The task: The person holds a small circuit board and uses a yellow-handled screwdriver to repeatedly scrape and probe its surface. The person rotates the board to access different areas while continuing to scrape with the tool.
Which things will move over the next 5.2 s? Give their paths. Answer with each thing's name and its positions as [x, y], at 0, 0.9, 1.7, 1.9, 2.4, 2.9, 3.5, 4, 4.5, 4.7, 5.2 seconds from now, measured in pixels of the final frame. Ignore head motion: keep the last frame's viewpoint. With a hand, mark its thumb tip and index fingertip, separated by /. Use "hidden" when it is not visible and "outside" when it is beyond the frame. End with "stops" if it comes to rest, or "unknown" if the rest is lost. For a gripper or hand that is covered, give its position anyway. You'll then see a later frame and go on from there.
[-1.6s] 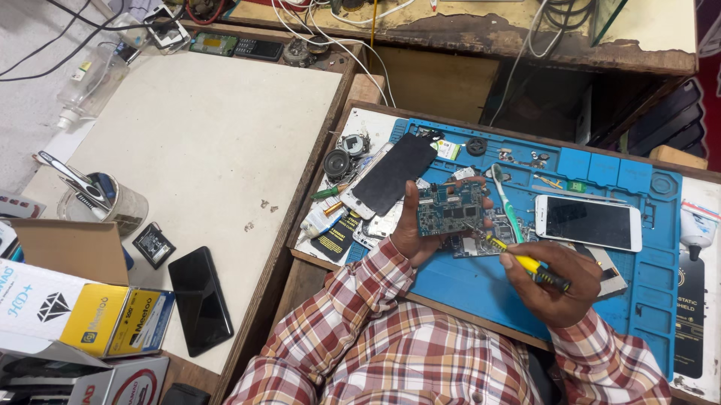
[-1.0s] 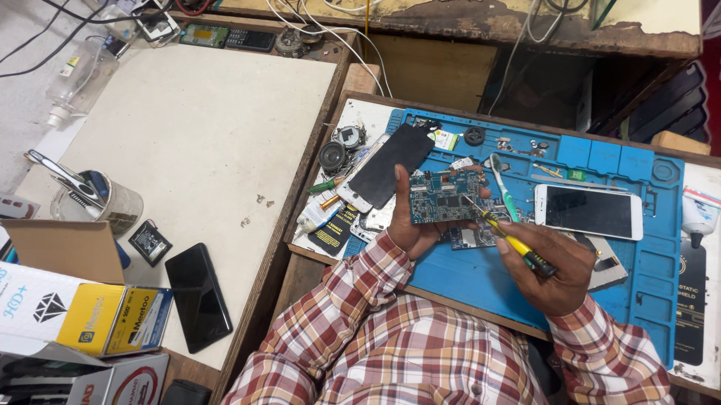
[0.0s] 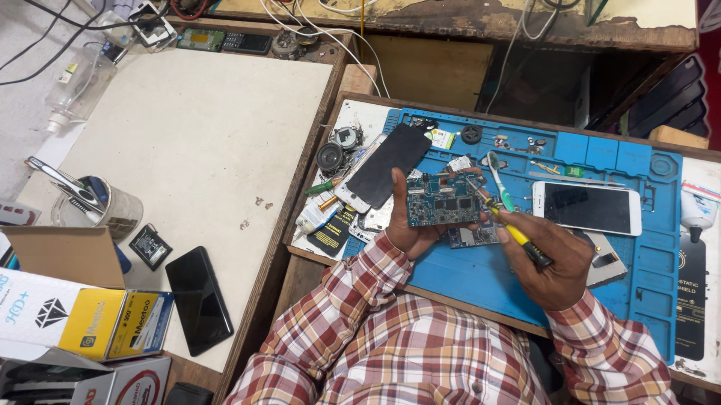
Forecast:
small blue-green circuit board: [443, 199] [447, 198] [433, 184] [435, 188] [444, 195] [448, 197] [448, 199] [433, 191] [428, 187] stops
yellow-handled screwdriver: [510, 227] [495, 236] [488, 244] [491, 237] [483, 243] [476, 248] [474, 251] [487, 236] [494, 230] [486, 236] [495, 232]
left hand: [388, 170]/[473, 170] [397, 177]/[472, 166] [391, 179]/[447, 152] [388, 174]/[457, 157] [402, 176]/[466, 162] [413, 176]/[469, 162] [412, 178]/[467, 164] [384, 167]/[458, 159] [376, 166]/[453, 155] stops
right hand: [502, 234]/[504, 214] [490, 245]/[489, 227] [481, 253]/[480, 235] [485, 248]/[486, 229] [478, 255]/[476, 234] [474, 262]/[470, 241] [472, 263]/[470, 243] [483, 246]/[482, 227] [488, 240]/[491, 219] [481, 245]/[481, 229] [488, 240]/[491, 220]

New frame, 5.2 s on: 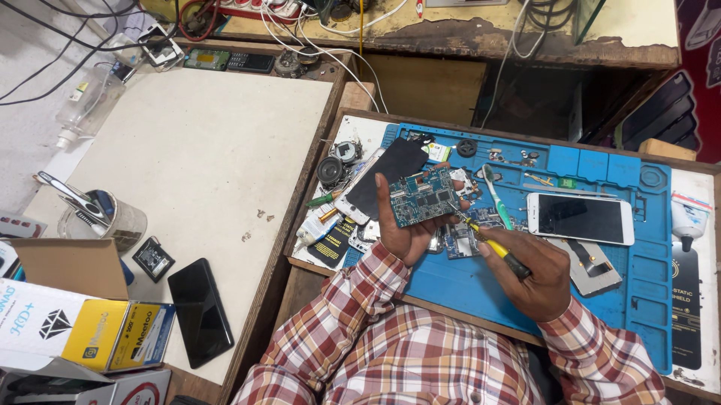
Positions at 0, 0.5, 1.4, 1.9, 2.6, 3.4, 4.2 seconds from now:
left hand: [372, 177]/[444, 166] [384, 177]/[460, 172] [378, 177]/[453, 172] [376, 177]/[450, 170] [378, 177]/[458, 173] [388, 185]/[456, 173] [384, 184]/[452, 170]

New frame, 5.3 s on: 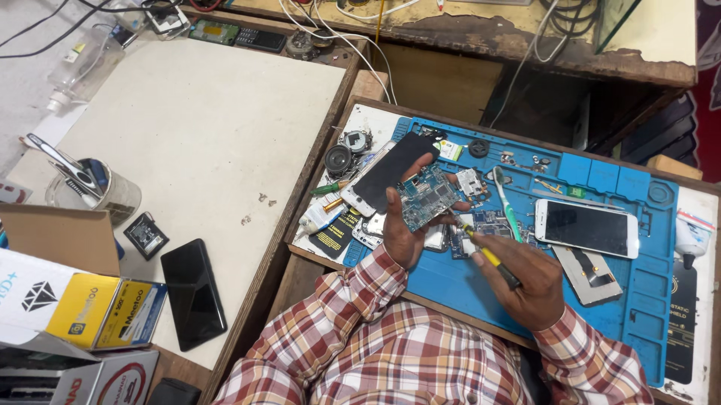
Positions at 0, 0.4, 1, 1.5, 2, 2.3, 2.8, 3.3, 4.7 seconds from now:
yellow-handled screwdriver: [483, 249] [474, 261] [506, 242] [503, 245] [505, 241] [506, 241] [515, 238] [505, 244] [489, 256]
left hand: [384, 190]/[429, 156] [391, 195]/[436, 161] [384, 191]/[443, 164] [381, 189]/[444, 165] [385, 187]/[450, 166] [386, 182]/[454, 169] [391, 180]/[457, 174] [389, 179]/[457, 171] [427, 210]/[436, 155]
right hand: [477, 259]/[478, 237] [474, 274]/[469, 254] [505, 250]/[500, 231] [498, 252]/[498, 234] [499, 250]/[501, 230] [500, 249]/[504, 228] [508, 247]/[513, 226] [498, 253]/[503, 232] [483, 264]/[483, 244]

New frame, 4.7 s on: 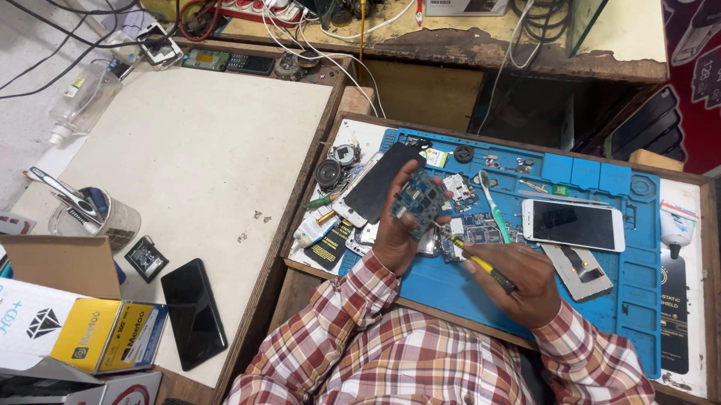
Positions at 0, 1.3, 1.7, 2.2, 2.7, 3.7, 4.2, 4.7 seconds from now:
small blue-green circuit board: [419, 202] [416, 210] [418, 210] [419, 210] [419, 214] [416, 217] [416, 217] [412, 212]
yellow-handled screwdriver: [473, 256] [475, 253] [471, 258] [467, 262] [467, 262] [484, 246] stops
left hand: [408, 215]/[416, 162] [418, 236]/[412, 165] [411, 241]/[425, 171] [393, 230]/[433, 177] [374, 226]/[445, 184] [362, 208]/[442, 190] [361, 207]/[443, 193] [358, 202]/[435, 183]
right hand: [469, 265]/[467, 245] [472, 263]/[467, 242] [470, 270]/[464, 246] [467, 275]/[461, 252] [469, 275]/[462, 250] [481, 258]/[480, 238] stops

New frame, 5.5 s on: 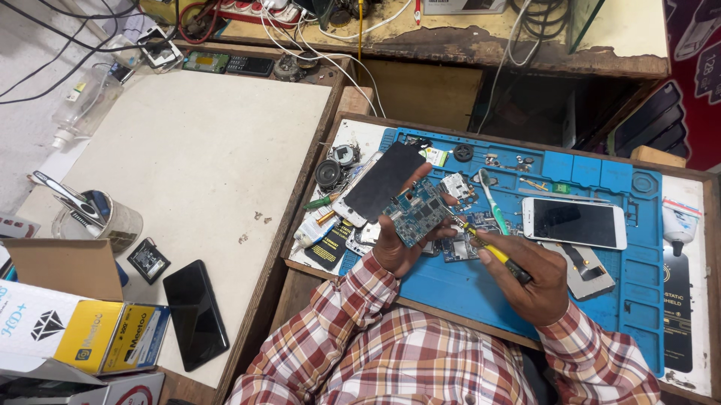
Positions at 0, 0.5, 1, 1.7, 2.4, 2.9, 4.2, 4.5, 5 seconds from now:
small blue-green circuit board: [417, 210] [445, 242] [456, 270] [485, 241] [489, 246] [483, 251] [484, 243] [482, 245] [479, 246]
yellow-handled screwdriver: [487, 245] [487, 226] [473, 256] [511, 217] [506, 213] [505, 225] [502, 220] [502, 223] [502, 228]
left hand: [381, 219]/[427, 164] [404, 247]/[473, 201] [451, 307]/[469, 277] [472, 263]/[464, 212] [487, 290]/[464, 219] [486, 300]/[456, 224] [478, 293]/[456, 211] [480, 293]/[458, 212] [480, 297]/[463, 210]
right hand: [484, 257]/[482, 235] [475, 265]/[482, 236] [464, 283]/[460, 261] [508, 237]/[509, 230] [518, 230]/[508, 231] [505, 237]/[498, 229] [503, 234]/[493, 243] [502, 237]/[489, 247] [499, 237]/[485, 243]

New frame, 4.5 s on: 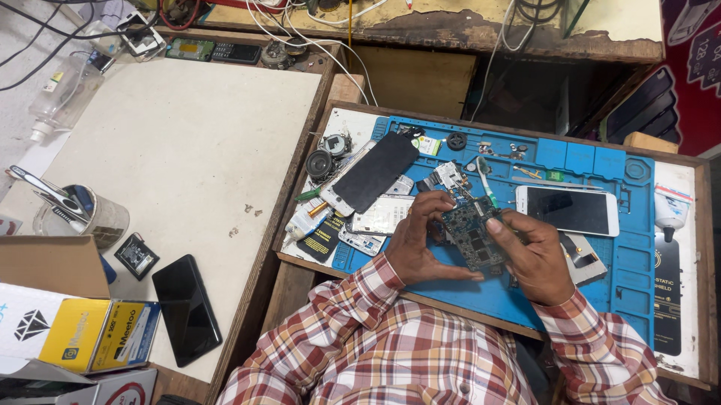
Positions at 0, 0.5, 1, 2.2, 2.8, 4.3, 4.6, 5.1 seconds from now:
right hand: [494, 226]/[482, 236] [491, 226]/[477, 232] [488, 229]/[482, 244] [492, 224]/[488, 245] [499, 220]/[496, 242] [491, 225]/[487, 244] [489, 227]/[483, 241] [485, 228]/[481, 243]

